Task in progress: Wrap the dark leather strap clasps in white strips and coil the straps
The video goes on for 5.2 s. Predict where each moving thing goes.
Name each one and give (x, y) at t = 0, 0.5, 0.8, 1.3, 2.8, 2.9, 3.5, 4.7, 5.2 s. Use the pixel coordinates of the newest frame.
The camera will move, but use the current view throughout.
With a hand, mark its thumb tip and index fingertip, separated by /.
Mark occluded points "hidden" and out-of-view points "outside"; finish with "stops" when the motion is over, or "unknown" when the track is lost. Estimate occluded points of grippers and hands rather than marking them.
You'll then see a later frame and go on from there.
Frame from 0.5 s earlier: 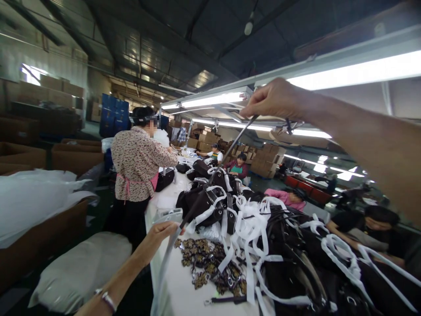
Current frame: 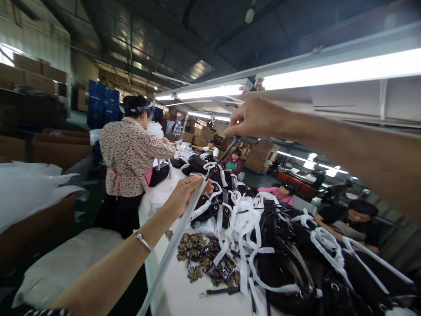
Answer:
dark leather strap with metal clasps: (216, 166) (213, 176) (217, 183) (217, 194) (229, 196) (230, 196) (240, 225) (223, 302) (252, 250)
white wrapping strip: (175, 241) (176, 232) (193, 224) (197, 222) (234, 197) (235, 198) (238, 225) (223, 302) (245, 259)
left hand: (205, 177)/(210, 182) (210, 171)/(207, 183) (227, 169)/(222, 179) (241, 175)/(237, 179) (224, 197)/(225, 203) (224, 199)/(224, 206) (231, 233)/(231, 239) (220, 288)/(215, 282) (227, 302)/(230, 312)
right hand: (225, 135)/(233, 135) (222, 161)/(231, 170) (224, 166)/(226, 171) (224, 160)/(229, 182) unknown

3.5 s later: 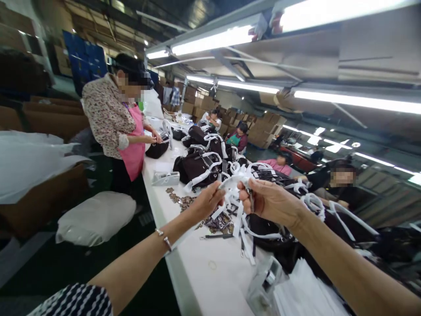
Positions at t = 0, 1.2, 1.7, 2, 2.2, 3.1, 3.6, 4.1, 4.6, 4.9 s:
dark leather strap with metal clasps: (236, 182) (216, 238) (244, 202) (229, 220) (225, 240) (235, 223) (246, 227) (238, 220) (219, 248) (215, 267)
white wrapping strip: (234, 182) (216, 238) (238, 208) (229, 220) (225, 240) (235, 223) (246, 227) (238, 220) (219, 248) (215, 267)
left hand: (227, 189)/(226, 195) (213, 229)/(210, 225) (219, 238)/(222, 245) (215, 254)/(217, 247) (213, 243)/(212, 236) (216, 249)/(217, 243) (210, 224)/(214, 230) (224, 239)/(226, 252) (207, 252)/(206, 249) (210, 263)/(210, 260)
right hand: (249, 180)/(241, 187) (218, 249)/(221, 256) (266, 191)/(257, 188) (221, 240)/(228, 234) (221, 257)/(228, 257) (223, 243)/(233, 236) (255, 209)/(238, 213) (225, 229)/(230, 229) (203, 261)/(219, 258) (208, 274)/(215, 287)

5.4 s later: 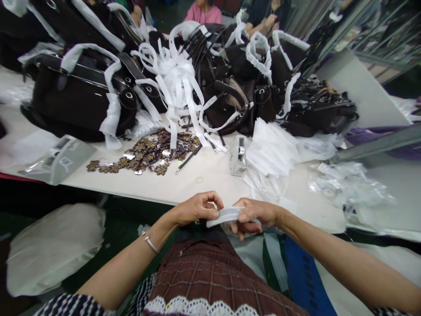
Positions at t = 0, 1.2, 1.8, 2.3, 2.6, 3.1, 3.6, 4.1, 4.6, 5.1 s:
dark leather strap with metal clasps: (229, 218) (257, 220) (213, 178) (214, 179) (213, 180) (217, 180) (218, 176) (198, 179) (183, 168) (185, 138)
white wrapping strip: (229, 216) (257, 220) (213, 177) (214, 179) (213, 178) (217, 180) (218, 176) (198, 179) (183, 168) (185, 138)
left hand: (222, 217)/(221, 210) (253, 218)/(245, 218) (217, 189)/(215, 189) (213, 191)/(216, 184) (214, 190)/(215, 186) (217, 190)/(217, 186) (220, 181)/(215, 181) (198, 182)/(196, 182) (181, 169)/(183, 172) (177, 139)/(181, 144)
right hand: (239, 219)/(235, 233) (261, 194)/(251, 205) (218, 189)/(216, 189) (217, 188)/(218, 189) (217, 188)/(218, 188) (232, 191)/(232, 190) (257, 153)/(254, 155) (217, 141)/(216, 139) (220, 141)/(219, 142) (214, 132)/(216, 140)

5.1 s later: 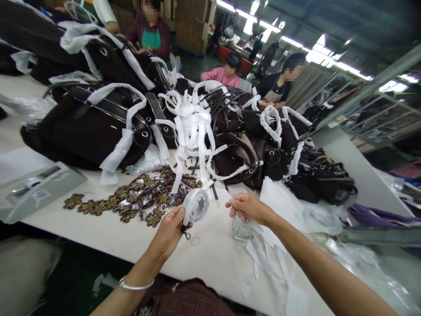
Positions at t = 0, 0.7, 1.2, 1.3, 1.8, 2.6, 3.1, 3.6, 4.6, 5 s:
dark leather strap with metal clasps: (195, 206) (219, 196) (220, 202) (221, 204) (220, 199) (223, 204) (231, 216) (231, 217) (209, 235) (202, 258)
white wrapping strip: (195, 206) (219, 196) (219, 199) (220, 202) (220, 198) (223, 204) (231, 216) (231, 217) (209, 233) (203, 256)
left hand: (187, 210)/(189, 209) (212, 198)/(211, 188) (208, 199)/(211, 195) (209, 199)/(213, 197) (211, 196)/(214, 190) (216, 208)/(213, 187) (225, 223)/(220, 195) (221, 227)/(223, 220) (208, 236)/(204, 238) (202, 266)/(197, 270)
right hand: (228, 202)/(228, 209) (237, 207)/(231, 205) (244, 209)/(234, 195) (244, 210)/(233, 195) (233, 209)/(231, 196) (234, 209)/(231, 221) (227, 214)/(228, 216) (226, 224)/(225, 220) (209, 247)/(211, 252) (206, 257)/(207, 256)

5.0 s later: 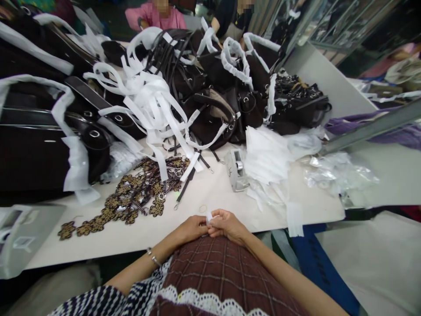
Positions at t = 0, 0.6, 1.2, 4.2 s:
left hand: (212, 225)/(209, 229) (205, 216)/(207, 216) (205, 216)/(207, 215) (156, 141)/(158, 139)

